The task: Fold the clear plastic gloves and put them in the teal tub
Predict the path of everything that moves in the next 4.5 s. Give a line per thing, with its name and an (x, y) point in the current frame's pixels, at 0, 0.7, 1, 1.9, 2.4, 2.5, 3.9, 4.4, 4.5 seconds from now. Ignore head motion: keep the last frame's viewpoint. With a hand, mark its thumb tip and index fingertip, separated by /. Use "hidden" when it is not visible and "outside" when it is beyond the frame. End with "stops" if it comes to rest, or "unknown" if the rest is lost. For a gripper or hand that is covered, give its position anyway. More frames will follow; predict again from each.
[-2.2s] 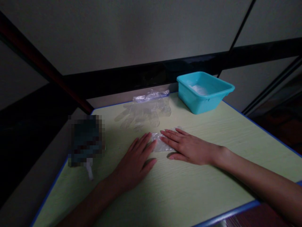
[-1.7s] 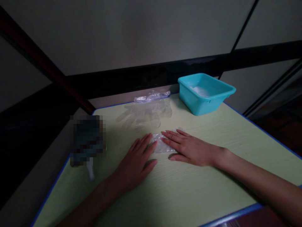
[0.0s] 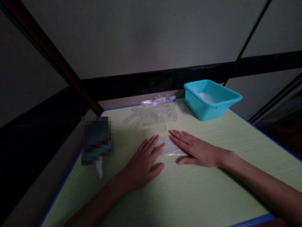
clear plastic glove: (170, 146) (173, 147) (175, 149) (172, 146) (171, 142) (171, 139) (164, 138) (166, 138) (169, 139)
left hand: (161, 165)/(166, 145) (160, 171)/(171, 162) (162, 171)/(174, 161) (163, 172)/(174, 156) (163, 149)/(161, 132) (164, 145)/(161, 130) (160, 141)/(157, 128) (164, 143)/(165, 127) (169, 146)/(169, 129)
right hand: (179, 165)/(170, 138) (184, 143)/(180, 144) (186, 151)/(186, 153) (186, 162)/(189, 164) (181, 136)/(183, 139) (178, 131)/(180, 135) (169, 149)/(164, 131) stops

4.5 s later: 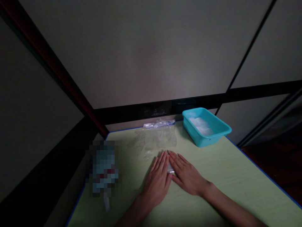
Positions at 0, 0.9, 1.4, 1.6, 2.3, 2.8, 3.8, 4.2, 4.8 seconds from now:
clear plastic glove: (170, 166) (169, 164) (169, 164) (169, 164) (168, 164) (197, 132) (200, 126) stops
left hand: (170, 173)/(170, 157) (167, 170)/(166, 155) (165, 170)/(168, 160) (165, 171)/(169, 161) (167, 167)/(166, 162) (168, 165)/(168, 170) (169, 166)/(169, 170) (169, 165)/(169, 171) (168, 169)/(169, 174)
right hand: (170, 178)/(166, 157) (175, 178)/(171, 168) (177, 170)/(173, 169) (177, 169)/(174, 169) (177, 163)/(178, 167) (212, 129)/(213, 132) (200, 128)/(200, 129) (197, 131)/(197, 131) (165, 149)/(163, 145)

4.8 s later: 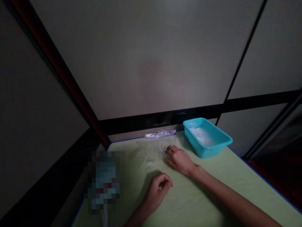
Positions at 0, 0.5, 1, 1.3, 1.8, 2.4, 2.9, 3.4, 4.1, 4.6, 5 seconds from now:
clear plastic glove: (157, 149) (156, 150) (156, 150) (156, 149) (156, 151) (156, 154) (152, 153) (151, 179) (174, 204) (182, 210) (181, 213)
left hand: (171, 183)/(172, 188) (171, 183)/(173, 188) (171, 183)/(172, 187) (171, 183)/(172, 187) (171, 182)/(172, 187) (171, 182)/(173, 187) (168, 180)/(166, 168) (153, 160)/(162, 161) (163, 174)/(170, 168) (168, 189)/(175, 173) (170, 191)/(177, 179)
right hand: (167, 161)/(165, 156) (158, 163)/(158, 151) (158, 165)/(158, 152) (158, 162)/(159, 147) (166, 150)/(161, 139) (164, 153)/(164, 156) (164, 145)/(158, 146) (176, 198)/(163, 175) (178, 186)/(169, 166) (180, 179)/(174, 167) (179, 196)/(171, 181)

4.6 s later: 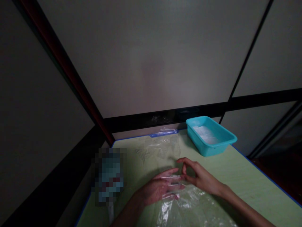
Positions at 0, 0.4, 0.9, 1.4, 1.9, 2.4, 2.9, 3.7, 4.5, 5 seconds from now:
clear plastic glove: (185, 205) (184, 208) (186, 207) (188, 199) (188, 200) (191, 205) (188, 208) (189, 203) (189, 208) (188, 219)
left hand: (171, 185)/(178, 170) (173, 187)/(179, 176) (173, 189)/(183, 179) (173, 200)/(184, 186) (172, 202)/(175, 205) (163, 206)/(167, 209) (154, 202)/(148, 211) outside/(198, 225) outside unknown
right hand: (183, 176)/(176, 164) (182, 192)/(174, 178) (183, 179)/(176, 168) (184, 169)/(181, 163) (184, 167)/(182, 162) (187, 165)/(185, 160) (211, 175)/(205, 165) (195, 196)/(191, 181) (196, 199)/(191, 183) (199, 208)/(192, 186)

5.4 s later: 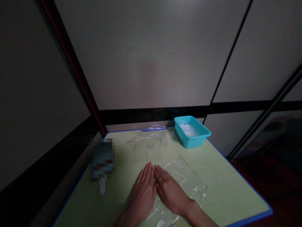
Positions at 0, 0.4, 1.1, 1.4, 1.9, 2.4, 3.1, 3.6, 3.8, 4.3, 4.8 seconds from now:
clear plastic glove: (168, 189) (167, 187) (167, 188) (164, 190) (165, 190) (167, 191) (164, 188) (164, 187) (165, 188) (164, 189) (163, 185)
left hand: (152, 185)/(155, 169) (157, 187)/(155, 169) (153, 183)/(151, 165) (145, 184)/(143, 165) (155, 197)/(151, 178) (156, 197)/(151, 177) (174, 216)/(169, 185) (176, 226)/(169, 190) outside/(170, 193) outside (154, 195)/(158, 199)
right hand: (157, 186)/(152, 170) (173, 177)/(171, 159) (174, 172)/(175, 156) (175, 171)/(175, 156) (159, 194)/(156, 175) (183, 177)/(180, 163) (170, 189)/(164, 171) (170, 193)/(169, 171) (177, 187)/(176, 167) (194, 178)/(189, 165) (189, 195)/(180, 181)

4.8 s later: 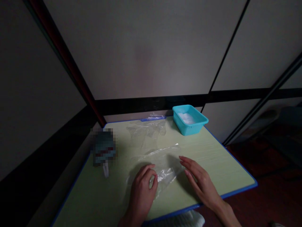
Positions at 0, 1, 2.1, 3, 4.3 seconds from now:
left hand: (154, 175)/(158, 179) (170, 199)/(170, 175) (138, 150)/(140, 153) (147, 168)/(148, 167) (158, 179)/(159, 156)
right hand: (185, 173)/(177, 163) (190, 183)/(190, 161) unknown

